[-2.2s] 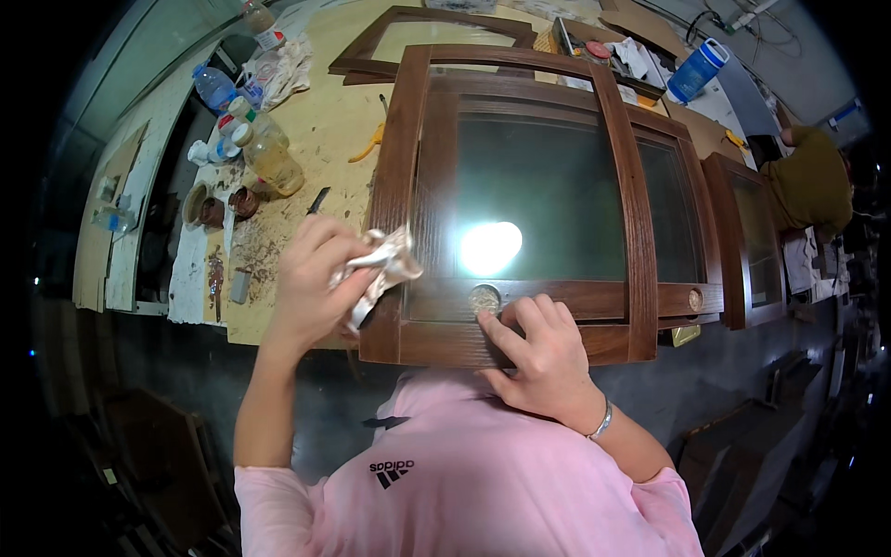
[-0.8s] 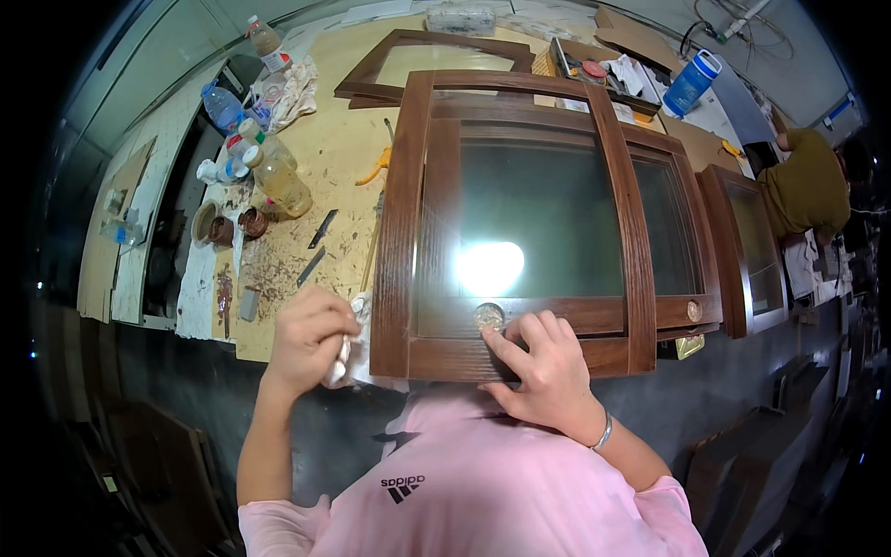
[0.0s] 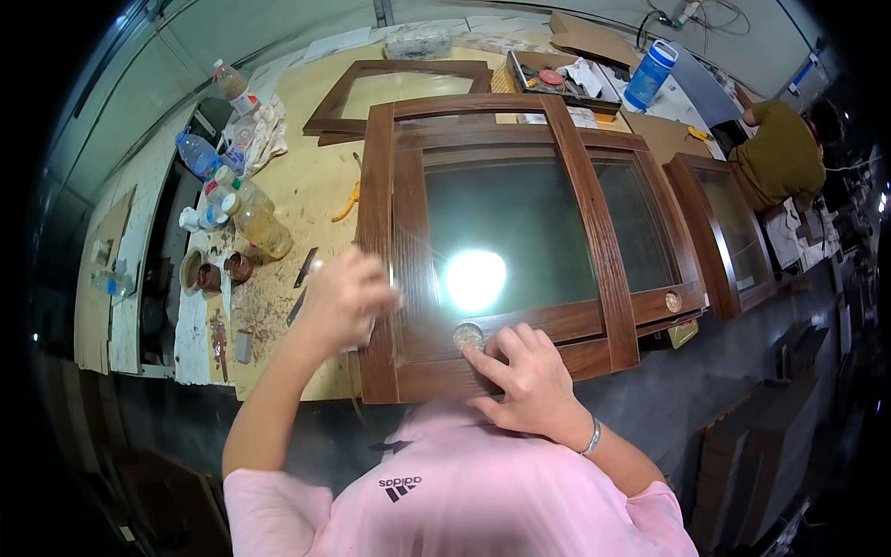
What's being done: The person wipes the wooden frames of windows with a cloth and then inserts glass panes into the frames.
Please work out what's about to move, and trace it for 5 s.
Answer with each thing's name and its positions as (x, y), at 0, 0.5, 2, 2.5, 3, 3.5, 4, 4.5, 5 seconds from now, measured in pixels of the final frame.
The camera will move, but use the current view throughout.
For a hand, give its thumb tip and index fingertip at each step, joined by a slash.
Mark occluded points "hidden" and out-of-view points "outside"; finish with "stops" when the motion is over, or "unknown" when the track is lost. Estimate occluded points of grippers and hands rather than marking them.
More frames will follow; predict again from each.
wooden window frame with glass pane: (490, 237) (489, 239) (496, 236) (510, 256) (569, 241) (664, 158) (701, 143) (647, 148) (672, 131)
stained white cloth: (365, 323) (341, 345) (333, 353) (376, 406) (402, 374) (355, 232) (466, 247) (370, 199) (406, 201)
left hand: (388, 303)/(388, 299) (355, 309)/(362, 304) (366, 301)/(366, 294) (420, 353)/(413, 332) (451, 314)/(447, 305) (389, 148)/(378, 127) (498, 184)/(489, 186) (350, 99)/(347, 96) (367, 69)/(374, 93)
right hand: (477, 400)/(466, 352) (476, 402)/(465, 350) (508, 411)/(507, 379) (608, 367)/(581, 353) (691, 295)/(676, 297) (762, 218)/(745, 219) (780, 213)/(768, 208) (768, 236)/(760, 231) (797, 231)/(792, 226)

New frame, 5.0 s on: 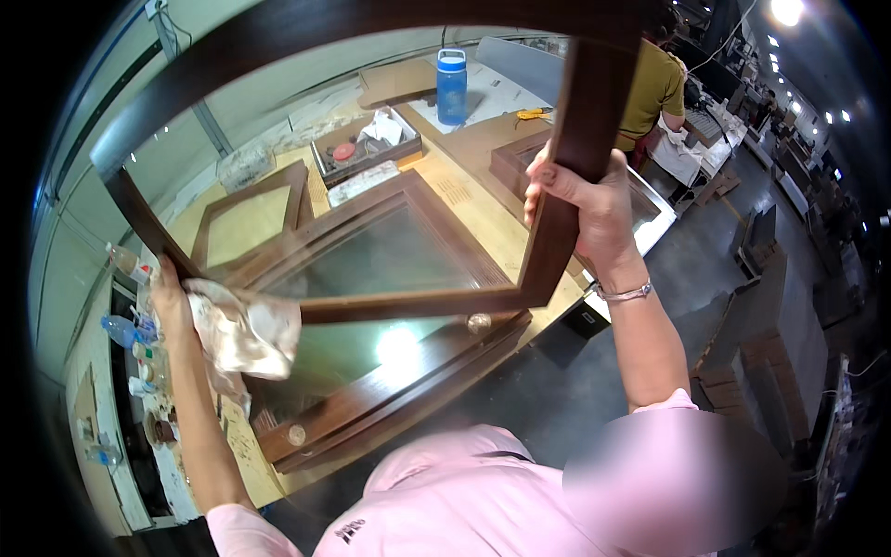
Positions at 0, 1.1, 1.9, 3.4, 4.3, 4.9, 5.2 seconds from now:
wooden window frame with glass pane: (365, 174) (370, 199) (383, 172) (376, 198) (382, 209) stops
stained white cloth: (244, 334) (301, 337) (221, 381) stops
gray metal scraper blade: (221, 434) (221, 434) hidden hidden (335, 313) hidden hidden
left hand: (170, 255)/(190, 262) (378, 330)/(393, 314) (206, 398)/(196, 384) (225, 381)/(223, 363) (335, 334)/(344, 308) (349, 338)/(358, 310) (341, 334)/(347, 307)
right hand: (539, 175)/(540, 171) (530, 168)/(527, 173) (595, 143)/(584, 134) (565, 136)/(563, 146) (550, 139)/(549, 150) stops

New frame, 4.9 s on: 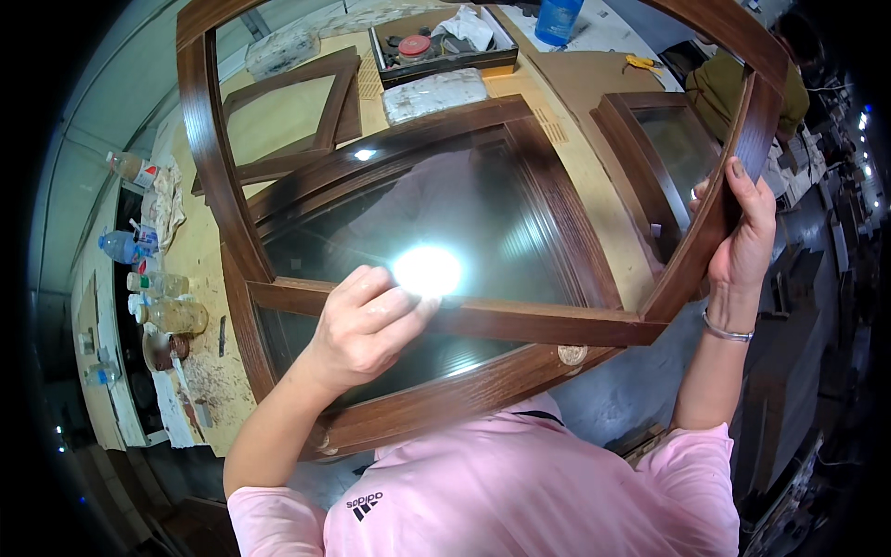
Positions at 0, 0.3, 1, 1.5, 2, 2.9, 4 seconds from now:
wooden window frame with glass pane: (476, 153) (475, 153) (475, 149) (474, 144) (431, 150) (474, 410) (482, 411)
gray metal scraper blade: hidden hidden hidden (381, 293) (129, 347) (150, 344) hidden
left hand: (402, 326)/(422, 295) (391, 317)/(408, 290) (396, 316)/(413, 285) (374, 318)/(391, 292) (133, 356)/(122, 339) (151, 355)/(153, 336) (403, 289)/(410, 281)
right hand: (734, 159)/(722, 164) (730, 155)/(719, 160) (736, 157)/(722, 160) (746, 168)/(733, 166) (765, 220)/(761, 203) (697, 378)/(723, 346) (679, 394)/(712, 361)

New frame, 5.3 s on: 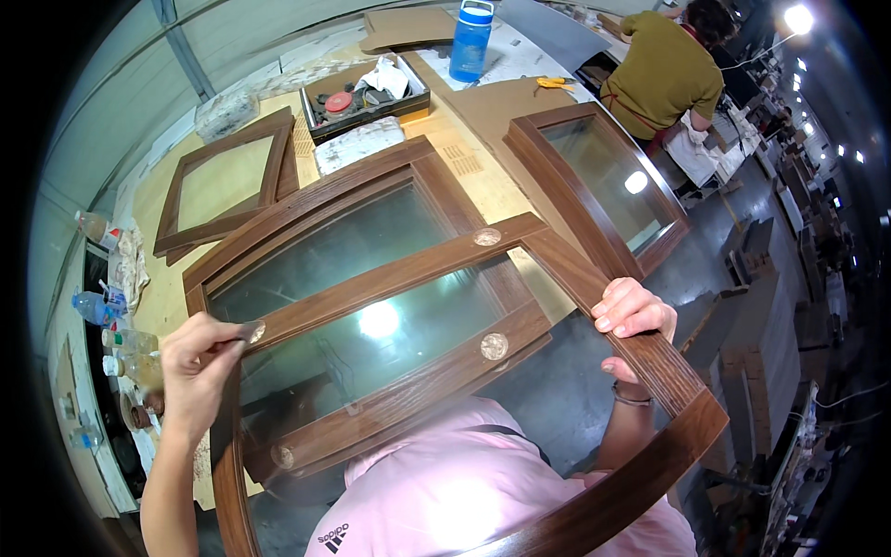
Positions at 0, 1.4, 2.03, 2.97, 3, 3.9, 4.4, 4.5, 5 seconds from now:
wooden window frame with glass pane: (439, 404) (465, 392) (469, 392) (374, 416) (377, 415) (418, 349) (432, 334) (436, 333) (444, 330)
gray metal scraper blade: (244, 333) (174, 414) (171, 417) (198, 444) (197, 441) (188, 383) (588, 344) hidden hidden
left hand: (235, 345)/(237, 334) (155, 396)/(154, 385) (156, 398)/(152, 386) (197, 429)/(204, 424) (195, 426)/(203, 421) (179, 363)/(178, 368) (515, 356)/(541, 345) (538, 354)/(561, 343) (543, 366)/(570, 355)
right hand: (599, 368)/(621, 334) (591, 364)/(613, 332) (591, 362)/(611, 330) (600, 358)/(621, 320) (598, 358)/(620, 321) (510, 323)/(523, 310) (519, 310)/(523, 306) stops

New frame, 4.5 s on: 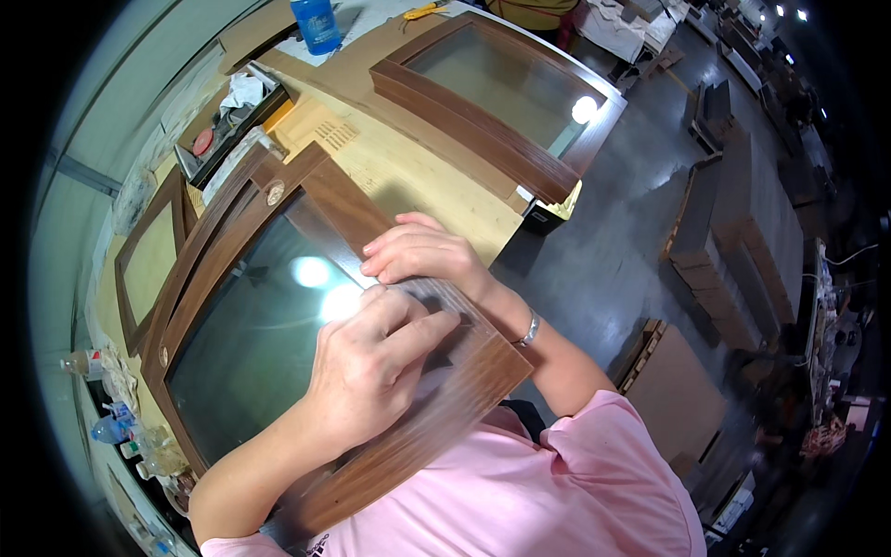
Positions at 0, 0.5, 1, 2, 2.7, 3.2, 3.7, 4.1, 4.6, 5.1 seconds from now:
wooden window frame with glass pane: (303, 355) (308, 351) (310, 353) (287, 351) (292, 356) (310, 331) (312, 311) stops
gray metal scraper blade: hidden hidden hidden (436, 412) (201, 526) (240, 492) (229, 501) stops
left hand: (425, 341)/(444, 322) (438, 354)/(465, 332) (443, 368)/(473, 346) (406, 435)/(419, 421) (192, 523)/(186, 518) (238, 491)/(235, 488) (234, 544)/(220, 525) (233, 550)/(229, 549) (246, 553)/(238, 552) outside/(245, 552)
right hand: (389, 291)/(395, 285) (389, 287)/(396, 286) (389, 287)/(388, 287) (398, 286)/(401, 279) (427, 254)/(434, 236) (454, 229)/(458, 203) (455, 222)/(466, 199) (465, 214)/(470, 185) (464, 206)/(474, 185) (462, 220)/(472, 192)

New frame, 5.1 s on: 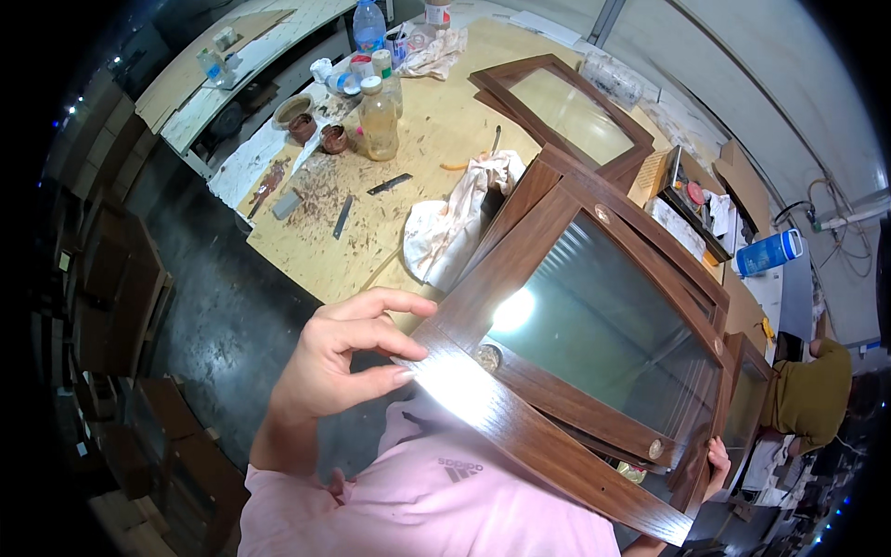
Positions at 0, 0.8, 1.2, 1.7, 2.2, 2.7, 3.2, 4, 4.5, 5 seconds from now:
wooden window frame with glass pane: (599, 341) (597, 343) (589, 341) (603, 339) (709, 256) (606, 295) (596, 309) (593, 321) (590, 322) (589, 306)
left hand: (402, 371)/(421, 353) (387, 365)/(414, 347) (391, 292)/(409, 268) (491, 246)/(528, 219) (529, 71)/(522, 100) (516, 192)/(470, 204) (507, 220)/(453, 220) (489, 215)/(474, 225) (475, 206)/(460, 200) (485, 270)/(495, 229)
right hand: (697, 458)/(709, 457) (691, 458)/(707, 459) (689, 459)/(703, 459) (697, 453)/(705, 455) (813, 369)/(828, 351) (711, 333)/(717, 320) (706, 340)/(715, 333) (699, 354)/(695, 354) (698, 351)/(688, 362) (695, 369)/(687, 371)

